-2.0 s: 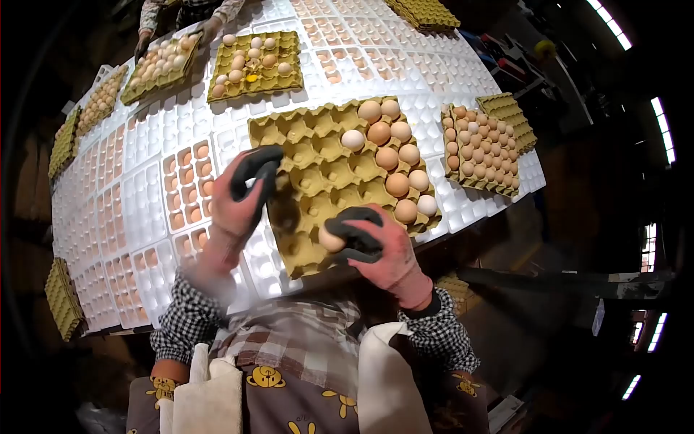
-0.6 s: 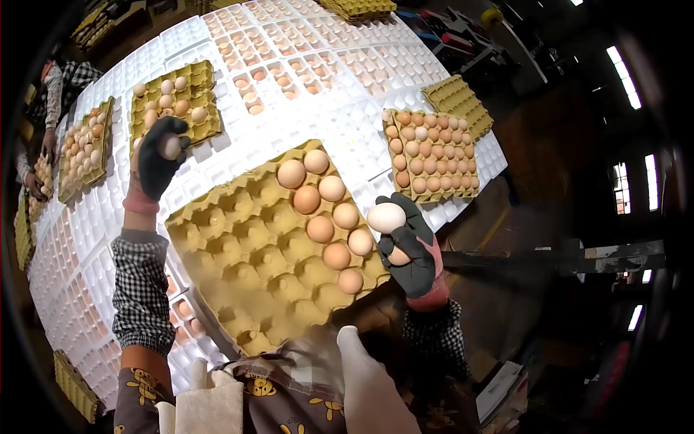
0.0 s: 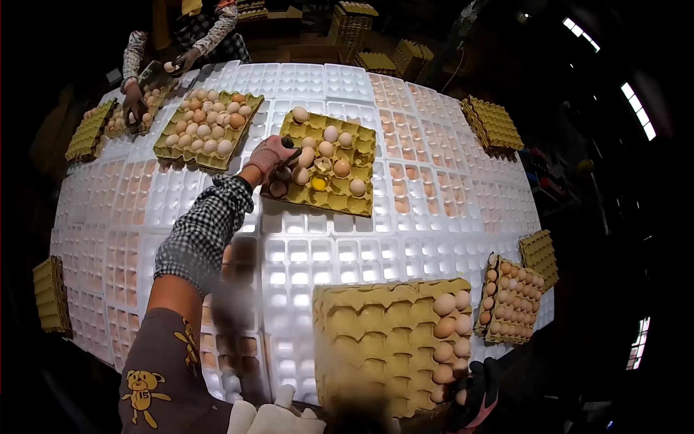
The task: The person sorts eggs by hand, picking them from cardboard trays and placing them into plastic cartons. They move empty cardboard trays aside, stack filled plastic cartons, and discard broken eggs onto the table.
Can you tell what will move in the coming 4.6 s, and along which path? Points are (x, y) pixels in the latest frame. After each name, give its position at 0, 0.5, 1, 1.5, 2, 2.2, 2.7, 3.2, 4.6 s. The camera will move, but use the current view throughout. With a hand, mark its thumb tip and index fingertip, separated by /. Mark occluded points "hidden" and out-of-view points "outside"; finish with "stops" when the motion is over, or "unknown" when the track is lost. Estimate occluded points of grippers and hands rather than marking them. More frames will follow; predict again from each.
handful of eggs: (463, 397) (460, 367) (502, 385) (498, 377) (494, 370) (494, 370) (483, 426) (254, 401) hidden
pair of brown eggs: hidden hidden hidden (432, 367) (450, 352) (456, 371) (416, 407) (215, 380) hidden
pair of brown eggs: (445, 316) (445, 316) (445, 316) (445, 316) (445, 316) (445, 316) (445, 316) (445, 316) (428, 289)
pair of brown eggs: (463, 312) (463, 312) (463, 312) (463, 312) (463, 312) (463, 312) (463, 312) (463, 312) (449, 304)
left hand: (301, 145)/(289, 142) (312, 169)/(318, 156) (405, 410)/(440, 390) (430, 372)/(434, 352) (432, 384)/(452, 362) (446, 385)/(457, 363) (412, 421)/(409, 401) (223, 394)/(218, 378) (443, 306)/(443, 282)
right hand: (462, 380)/(478, 364) (453, 375)/(477, 361) (510, 385)/(507, 368) (449, 334)/(451, 319) (506, 371)/(495, 368) (511, 369)/(506, 356) (480, 426)/(465, 425) (256, 410)/(252, 391) (460, 313)/(464, 292)

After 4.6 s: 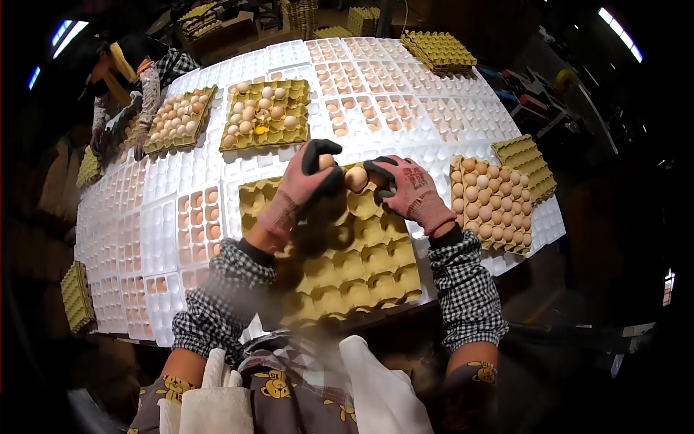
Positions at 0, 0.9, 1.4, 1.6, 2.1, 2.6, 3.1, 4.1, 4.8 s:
yellow cardboard egg tray: (334, 247) (334, 247) (334, 247) (334, 247) (292, 233) (81, 291) (68, 298) (75, 297) (75, 297)
pair of brown eggs: (326, 164) (180, 337) (175, 339) hidden hidden hidden hidden hidden hidden
pair of brown eggs: (361, 179) (194, 346) (169, 307) (166, 311) hidden hidden hidden hidden hidden
handful of eggs: hidden hidden hidden hidden hidden hidden hidden (268, 294) (252, 231)
handful of eggs: hidden hidden hidden hidden hidden hidden hidden (303, 312) (316, 269)
left hand: (335, 170)/(335, 151) (183, 346)/(169, 333) (178, 345)/(172, 335) (180, 347)/(172, 335) (175, 311)/(159, 284) (96, 332)/(92, 316) (83, 294)/(76, 288) (265, 303)/(264, 278) (251, 249)/(253, 225)
right hand: (381, 190)/(375, 165) (188, 343)/(191, 331) (165, 308)/(159, 292) (170, 321)/(162, 298) (292, 327)/(287, 296) (150, 324)/(125, 305) (170, 346)/(163, 332) (307, 321)/(310, 297) (310, 299)/(301, 270)

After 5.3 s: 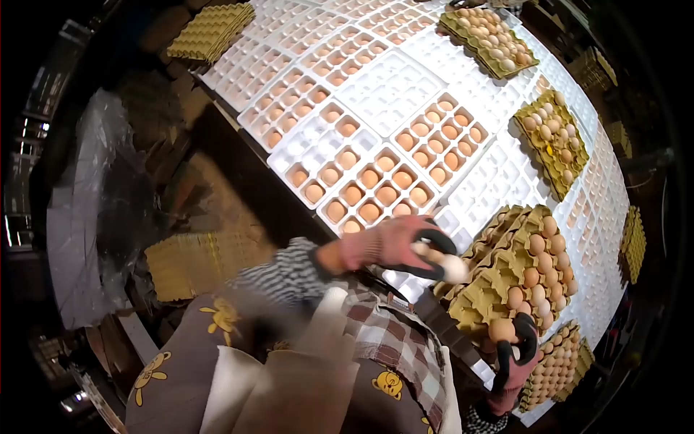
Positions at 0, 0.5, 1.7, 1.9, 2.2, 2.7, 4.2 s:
handful of eggs: (445, 264) (292, 147) hidden hidden hidden hidden hidden
handful of eggs: (505, 332) (325, 158) hidden hidden hidden hidden hidden
handful of brown eggs: hidden hidden (523, 305) (550, 314) (555, 299) (573, 288) (399, 109)
handful of brown eggs: hidden hidden (537, 245) (537, 245) (550, 229) (563, 234) (358, 81)
left hand: (432, 274)/(449, 250) (296, 158)/(294, 140) (337, 156)/(357, 134) (505, 221)/(522, 211) (551, 241)/(556, 223) (553, 241)/(562, 232) (362, 94)/(371, 77)
right hand: (498, 343)/(515, 325) (319, 170)/(336, 148) (503, 314)/(522, 293) (538, 312)/(554, 301) (557, 298)/(558, 285) (587, 296)/(577, 272) (381, 112)/(399, 94)

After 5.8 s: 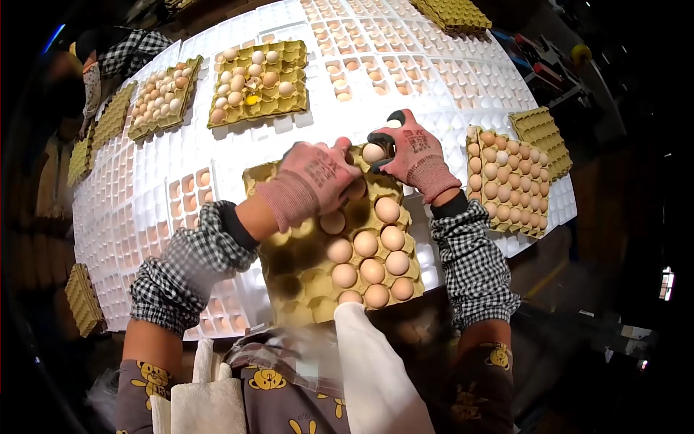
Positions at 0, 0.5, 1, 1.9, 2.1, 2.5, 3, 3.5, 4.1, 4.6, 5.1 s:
handful of pale eggs: (377, 146) (372, 157) (174, 227) (204, 134) (230, 113) stops
handful of brown eggs: (351, 187) (246, 236) (145, 221) (140, 210) hidden hidden hidden hidden hidden hidden hidden
handful of brown eggs: hidden hidden hidden hidden (324, 192) (324, 192) (385, 186) (393, 209) (406, 234) (368, 253) (170, 245)
handful of eggs: hidden hidden hidden hidden hidden (256, 227) (327, 236) (277, 220) (368, 278) (181, 265) (133, 190)
left hand: (345, 191)/(345, 171) (233, 242)/(250, 221) (149, 228)/(140, 217) (148, 213)/(141, 200) (145, 211)/(139, 196) (148, 210)/(144, 198) (315, 238)/(322, 212) (300, 215)/(304, 195) (352, 258)/(358, 239) (197, 260)/(206, 238) (145, 191)/(138, 179)
right hand: (380, 162)/(385, 127) (367, 178)/(353, 159) (164, 233)/(166, 220) (191, 136)/(199, 132) (215, 119)/(235, 99) (173, 255)/(170, 217) (387, 180)/(382, 165) (392, 216)/(394, 193) (400, 244)/(412, 229) (401, 252)/(358, 231) (164, 245)/(174, 233)

